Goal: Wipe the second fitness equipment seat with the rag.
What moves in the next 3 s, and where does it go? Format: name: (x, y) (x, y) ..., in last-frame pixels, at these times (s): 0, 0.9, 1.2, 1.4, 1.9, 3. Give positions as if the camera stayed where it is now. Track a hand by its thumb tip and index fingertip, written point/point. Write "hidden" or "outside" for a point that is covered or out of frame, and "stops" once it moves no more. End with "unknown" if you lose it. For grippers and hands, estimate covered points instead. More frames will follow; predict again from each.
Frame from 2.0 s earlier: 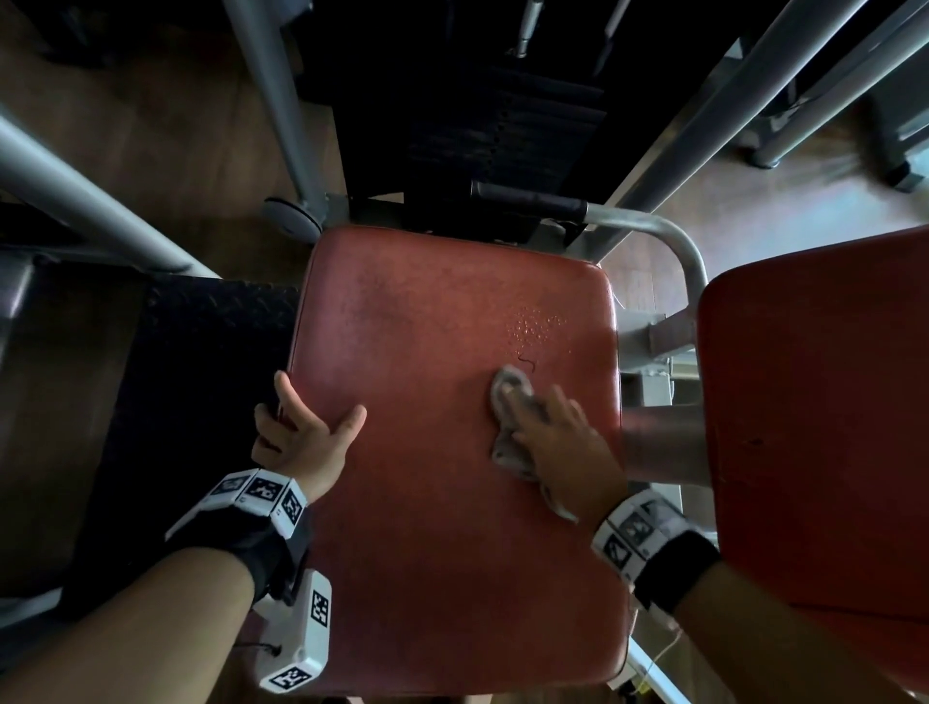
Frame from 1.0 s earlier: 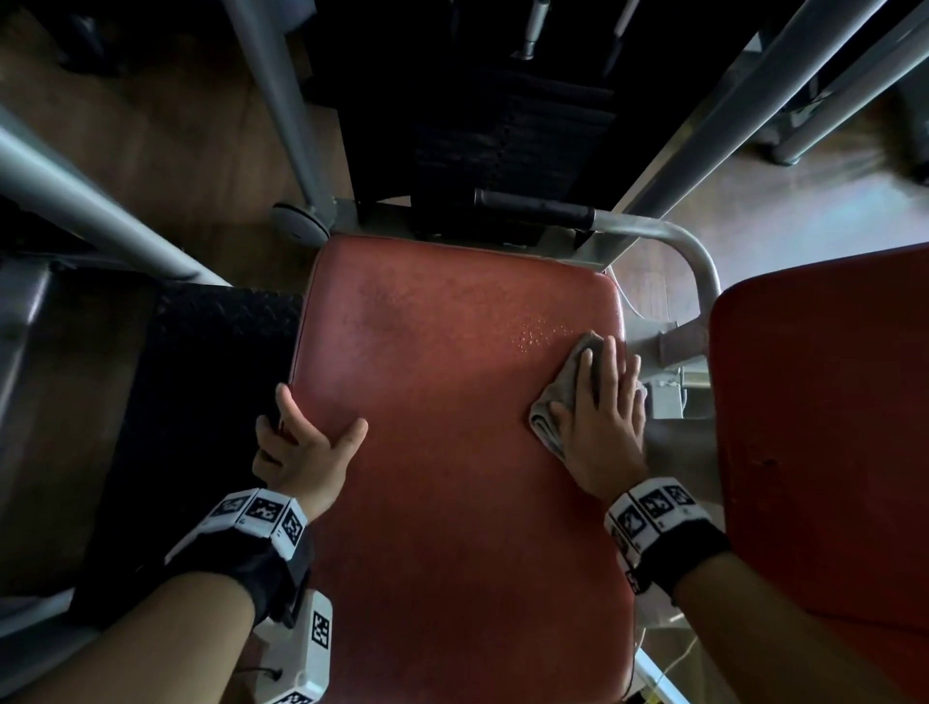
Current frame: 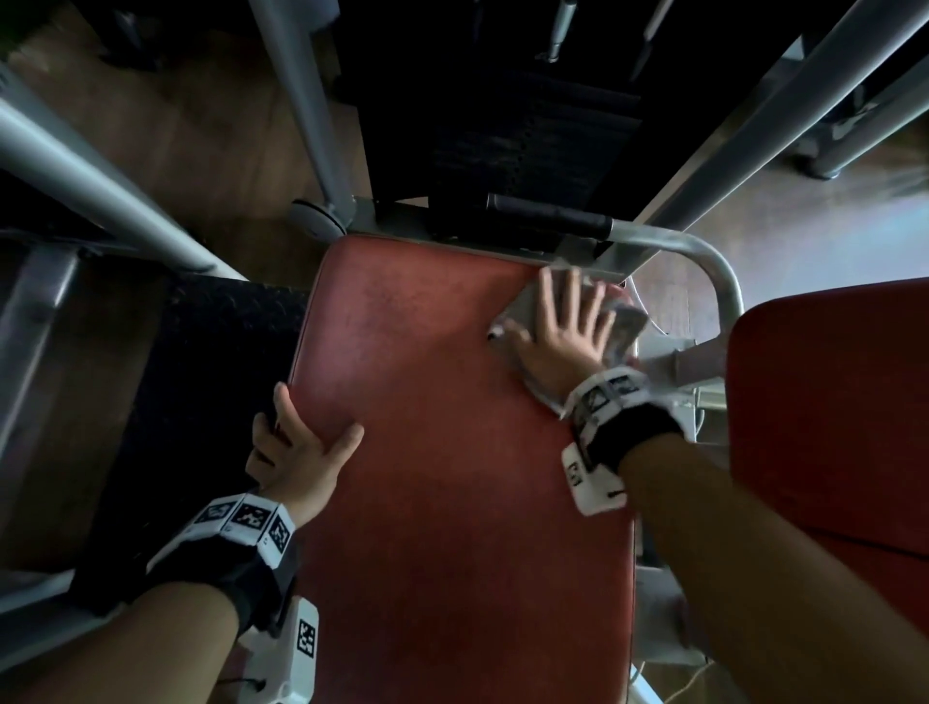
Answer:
grey rag: (566, 334) (386, 334) (387, 352) (387, 352) (387, 352) (317, 623)
left hand: (359, 421)/(276, 386) (360, 421)/(277, 388) (360, 420)/(279, 388) (354, 419)/(279, 389) (323, 413)/(281, 388) (357, 681)/(347, 593)
right hand: (504, 328)/(539, 277) (325, 372)/(321, 308) (540, 405)/(580, 358) (559, 462)/(622, 446) (557, 456)/(623, 444) (548, 456)/(626, 440)

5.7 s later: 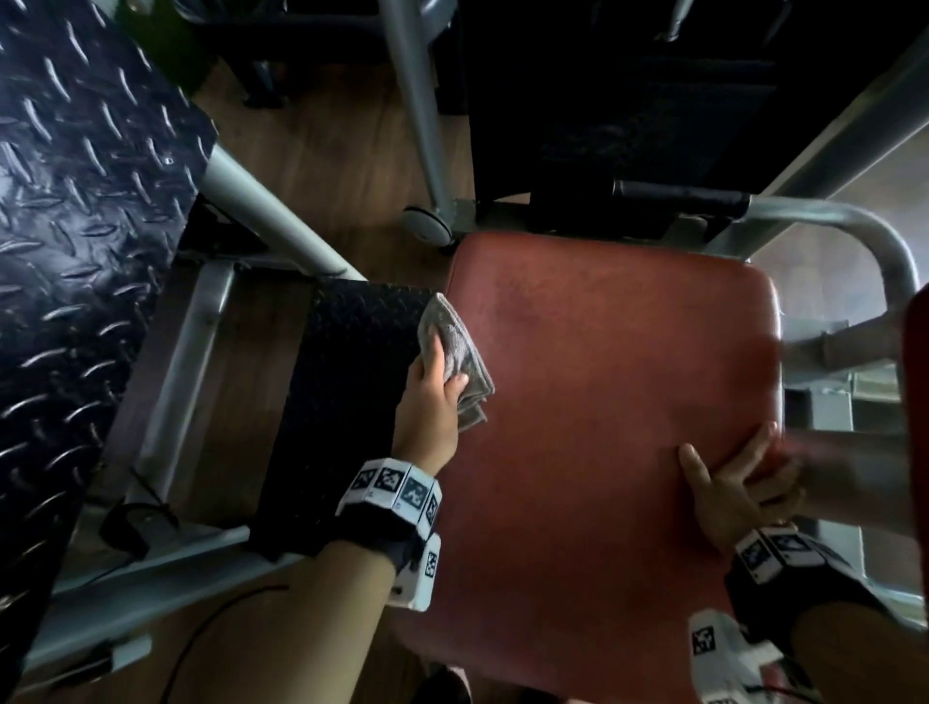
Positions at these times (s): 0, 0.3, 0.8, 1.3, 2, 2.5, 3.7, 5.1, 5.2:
grey rag: (454, 363) (445, 437) (443, 463) (433, 506) (432, 600) (437, 614) (470, 639) (487, 660) (462, 649)
left hand: (461, 373)/(431, 326) (450, 445)/(421, 390) (448, 474)/(419, 418) (438, 520)/(407, 467) (457, 612)/(399, 559) (461, 627)/(390, 584) (499, 631)/(389, 649) (537, 662)/(430, 628) (510, 652)/(409, 615)
right hand: (675, 431)/(710, 467) (689, 437)/(777, 426) (687, 438)/(773, 427) (679, 446)/(773, 425) (680, 456)/(777, 429) (681, 458)/(779, 428) stops

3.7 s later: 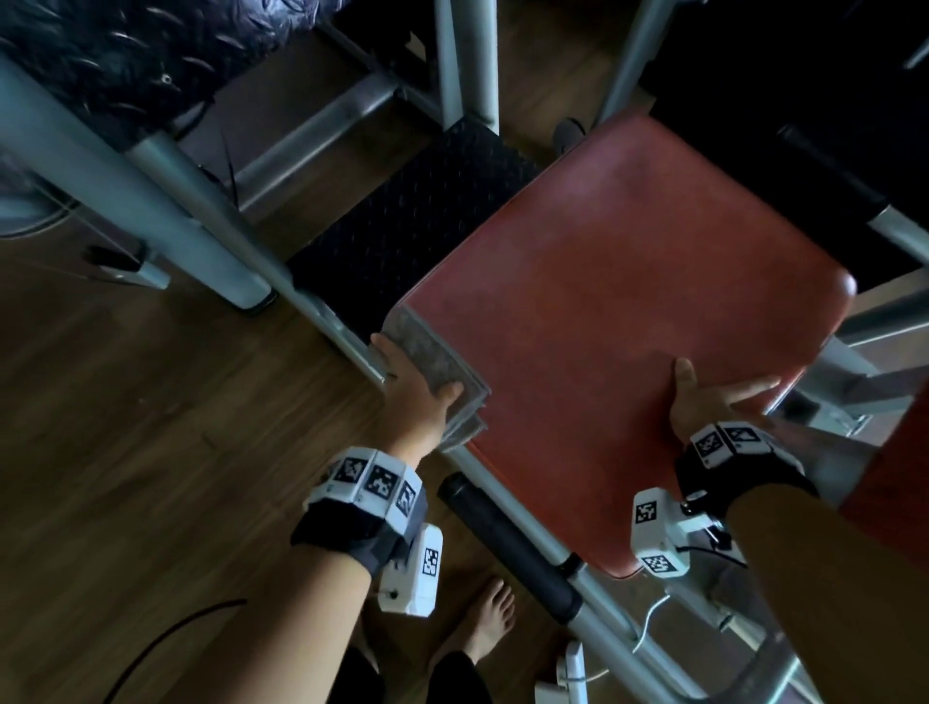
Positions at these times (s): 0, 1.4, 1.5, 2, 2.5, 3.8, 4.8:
grey rag: (433, 375) (440, 386) (427, 368) (429, 365) (441, 361) (636, 319) (734, 329)
left hand: (459, 381)/(373, 335) (474, 416)/(418, 330) (460, 393)/(408, 312) (458, 388)/(409, 309) (473, 401)/(448, 310) (644, 363)/(689, 282) (554, 266)/(553, 206)
right hand: (687, 357)/(785, 377) (688, 356)/(781, 380) (687, 357)/(780, 381) (689, 358)/(782, 378) (689, 357)/(778, 379) (680, 358)/(778, 381) (681, 306)/(730, 288)

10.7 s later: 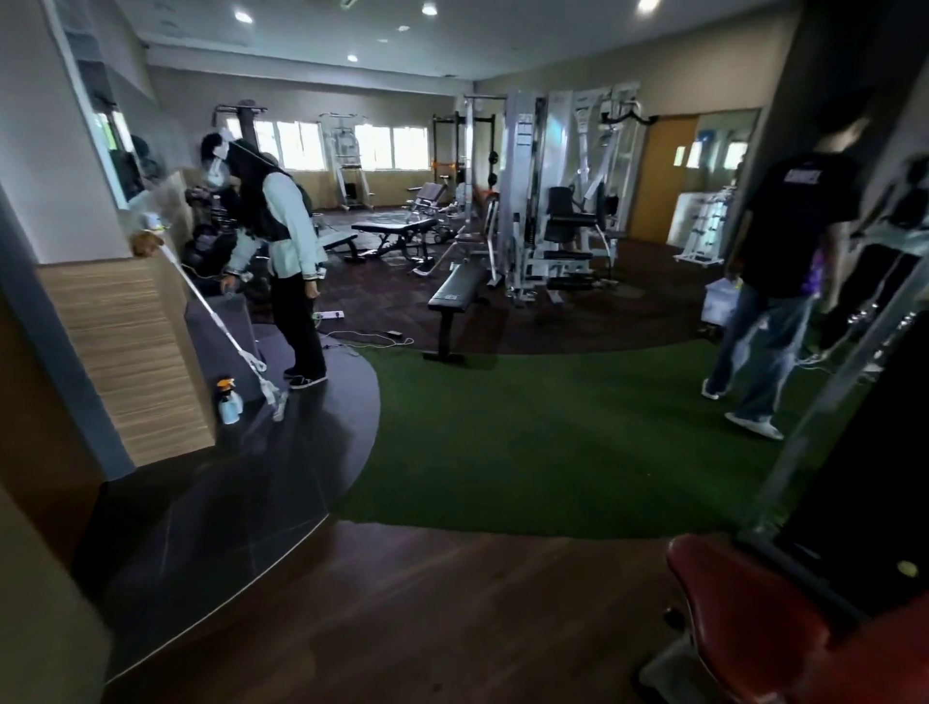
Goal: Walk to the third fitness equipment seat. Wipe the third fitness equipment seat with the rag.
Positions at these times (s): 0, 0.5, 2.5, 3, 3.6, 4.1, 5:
grey rag: hidden hidden hidden (746, 651) (716, 642) (714, 615) (721, 630)

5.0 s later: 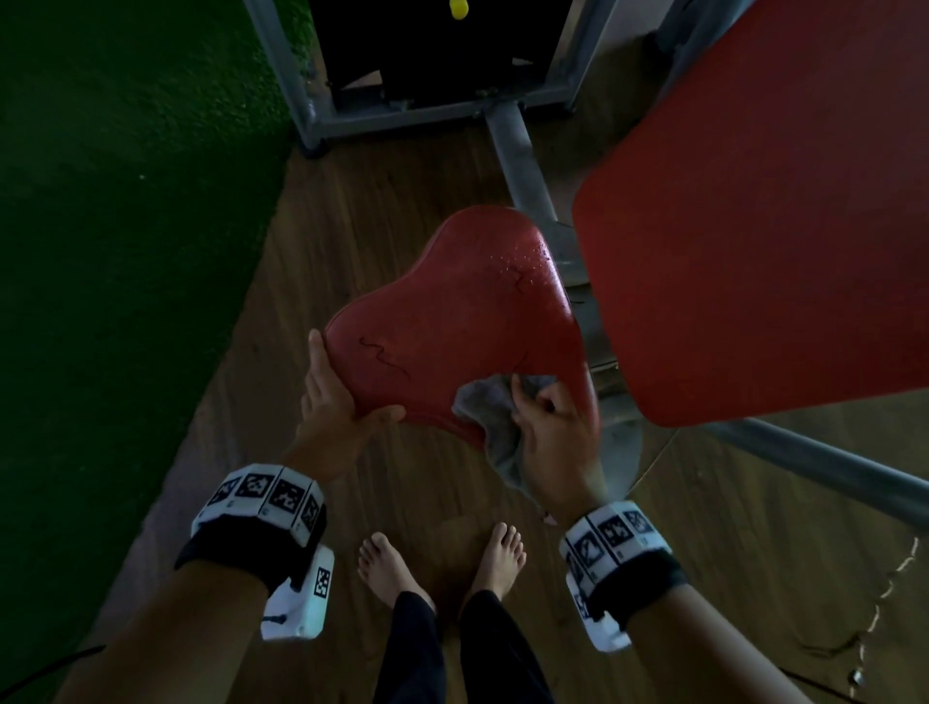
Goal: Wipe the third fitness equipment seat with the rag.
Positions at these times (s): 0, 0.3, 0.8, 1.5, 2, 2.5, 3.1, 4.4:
grey rag: (505, 424) (500, 440) (506, 424) (490, 372) (506, 345) (509, 320) (505, 309) (519, 250)
right hand: (519, 415)/(513, 386) (516, 434)/(514, 394) (516, 415)/(529, 375) (468, 377)/(472, 324) (501, 331)/(520, 292) (503, 308)/(519, 266) (486, 306)/(499, 259) (510, 239)/(536, 213)

